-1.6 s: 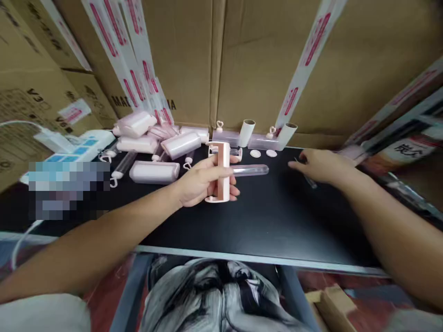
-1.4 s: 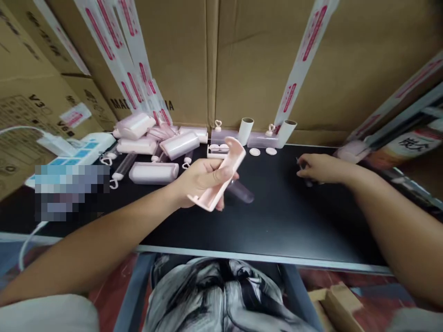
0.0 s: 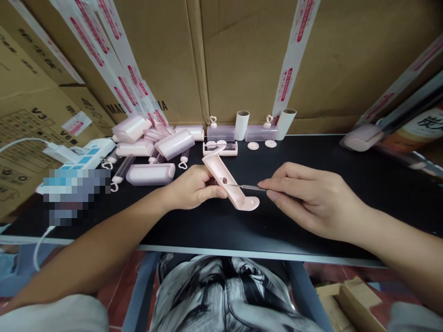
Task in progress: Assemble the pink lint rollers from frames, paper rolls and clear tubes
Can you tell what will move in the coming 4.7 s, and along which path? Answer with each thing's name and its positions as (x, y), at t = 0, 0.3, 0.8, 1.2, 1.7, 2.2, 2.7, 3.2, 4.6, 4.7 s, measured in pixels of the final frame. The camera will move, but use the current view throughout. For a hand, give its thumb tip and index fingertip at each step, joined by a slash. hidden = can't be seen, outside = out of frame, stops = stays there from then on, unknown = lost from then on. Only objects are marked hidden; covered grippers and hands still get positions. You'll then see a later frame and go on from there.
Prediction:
pink roller frame: (228, 182) (229, 180) (231, 182) (225, 173) (221, 168) (228, 178) stops
small screwdriver: (262, 189) (260, 186) (261, 188) (252, 182) (253, 179) (259, 185) (255, 187) stops
left hand: (231, 196)/(229, 189) (231, 192)/(230, 187) (231, 193)/(229, 190) (228, 181)/(218, 182) (227, 177)/(222, 178) (223, 186)/(223, 183) stops
right hand: (273, 194)/(257, 189) (274, 191)/(256, 187) (274, 192)/(257, 191) (263, 190)/(248, 184) (264, 186)/(250, 179) (269, 191)/(252, 187) stops

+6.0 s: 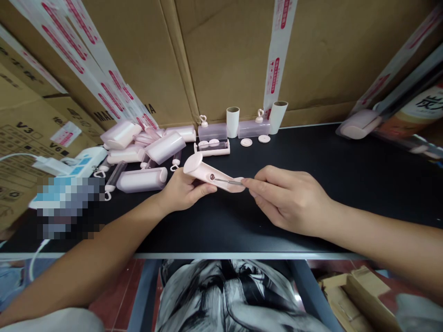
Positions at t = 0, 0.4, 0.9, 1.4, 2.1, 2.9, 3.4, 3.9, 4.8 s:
pink roller frame: (213, 176) (214, 180) (239, 182) (236, 169) (233, 171) (230, 174) (230, 174) (230, 174) (226, 178)
clear handle tube: hidden hidden (207, 182) (201, 184) (204, 185) (204, 180) (211, 213) (250, 130) (251, 132)
small screwdriver: (241, 184) (240, 186) (234, 173) (230, 164) (247, 170) (269, 180) (276, 180) stops
left hand: (215, 189)/(216, 181) (216, 191)/(219, 184) (220, 182)/(212, 183) (216, 191)/(213, 173) (221, 193)/(216, 186) (214, 167)/(217, 161) (231, 197)/(221, 194) (218, 179)/(216, 181) (220, 184)/(218, 187)
right hand: (257, 190)/(242, 185) (257, 192)/(242, 187) (244, 194)/(233, 190) (249, 177)/(238, 172) (249, 175)/(238, 172) (276, 181)/(277, 184) (230, 207)/(216, 199) (262, 134)/(259, 133) (251, 172)/(236, 167)

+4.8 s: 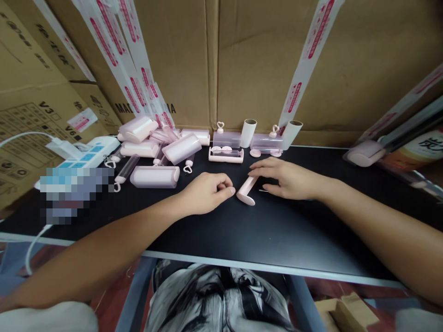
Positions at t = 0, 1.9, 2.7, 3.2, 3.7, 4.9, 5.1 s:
pink roller frame: (248, 185) (265, 163) (264, 163) (263, 163) (263, 163) (271, 157) (271, 157)
clear handle tube: (266, 146) (266, 146) (266, 146) (266, 146) (266, 146) (273, 142) (274, 142)
left hand: (235, 190)/(231, 192) (223, 151)/(224, 153) (222, 148)/(222, 146) (229, 150)/(227, 145) (232, 158)/(225, 151) (256, 160)/(255, 152) (256, 158)/(255, 153)
right hand: (264, 183)/(250, 176) (271, 161)/(263, 154) (267, 164)/(262, 165) (267, 166)/(262, 164) (270, 166)/(263, 160) (284, 147)/(282, 141) (288, 146)/(284, 141)

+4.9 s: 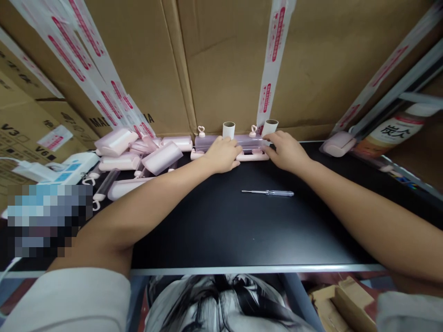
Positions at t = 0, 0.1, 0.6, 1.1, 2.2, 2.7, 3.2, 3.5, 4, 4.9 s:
pink roller frame with clear handle: (340, 146) (340, 146) (340, 146) (340, 146) hidden (309, 170) (279, 195) (243, 225) (257, 181) (250, 196)
translucent purple roller cover: (336, 142) (336, 142) (336, 142) (336, 142) hidden (304, 159) (267, 186) (218, 223) (207, 180) (195, 170)
white paper roll: hidden hidden hidden hidden hidden hidden hidden (231, 217) (247, 178) (233, 191)
left hand: (238, 162)/(238, 154) (238, 160)/(238, 155) (237, 150)/(238, 145) (234, 173)/(233, 173) (215, 212)/(211, 216) (213, 206)/(212, 209) (213, 199)/(218, 187) (220, 222)/(235, 194) (205, 185)/(210, 169) (248, 216)/(250, 182)

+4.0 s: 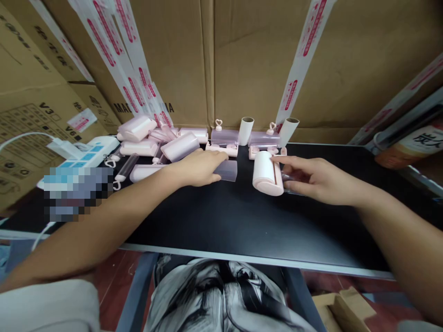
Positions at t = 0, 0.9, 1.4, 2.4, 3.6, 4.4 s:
pink roller frame with clear handle: (277, 175) (274, 187) (235, 209) (238, 206) (244, 206) (244, 206)
translucent purple roller cover: (224, 171) (216, 160) stops
white paper roll: (264, 172) (255, 182) (242, 189) (234, 176) (233, 165) (246, 157)
pink end disc: hidden hidden hidden hidden (257, 163) (268, 154)
pink heart-loop cap: hidden hidden (255, 281) (262, 280) (265, 277) (265, 277)
left hand: (219, 177)/(226, 161) (271, 205)/(273, 174) (258, 198)/(250, 188) (247, 169)/(243, 162) (221, 171)/(218, 159) (212, 176)/(216, 165)
right hand: (284, 184)/(268, 162) (273, 207)/(265, 193) (251, 198)/(253, 186) (251, 194)/(252, 189) (249, 165)/(250, 155) (258, 154)/(263, 148)

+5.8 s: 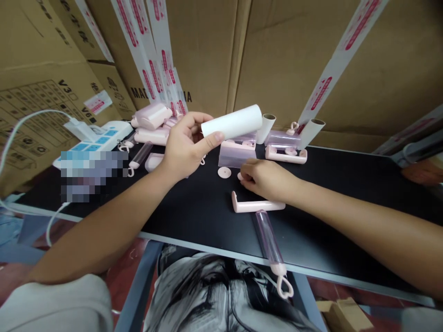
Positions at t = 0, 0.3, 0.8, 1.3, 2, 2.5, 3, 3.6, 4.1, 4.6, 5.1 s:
pink roller frame with clear handle: (260, 207) (260, 207) (260, 207) (260, 207) (241, 208) (250, 226) (226, 198) (224, 173) (219, 161) (172, 124) (189, 130)
white paper roll: (232, 125) (223, 139) (282, 138) (268, 150) (274, 149) stops
pink heart-loop cap: (283, 282) (283, 282) (283, 282) (283, 282) hidden hidden (299, 204) (304, 191) (318, 182) (271, 165) (228, 150)
left hand: (229, 134)/(212, 123) (224, 140)/(212, 122) (257, 154)/(254, 142) (250, 191)/(247, 185) (250, 214)/(229, 211) (255, 226)/(257, 220) (254, 208)/(250, 196) (262, 178)/(245, 181) (255, 167)/(240, 172) (207, 97)/(196, 127) (215, 111)/(208, 131)
right hand: (244, 179)/(247, 183) (248, 170)/(249, 174) (272, 150)/(282, 120) (271, 149)/(279, 131) (284, 226)/(271, 218) (302, 246)/(275, 234) (294, 213)/(284, 215) (296, 194)/(283, 186) (298, 190)/(294, 178) (244, 147)/(249, 149) (253, 136)/(252, 136)

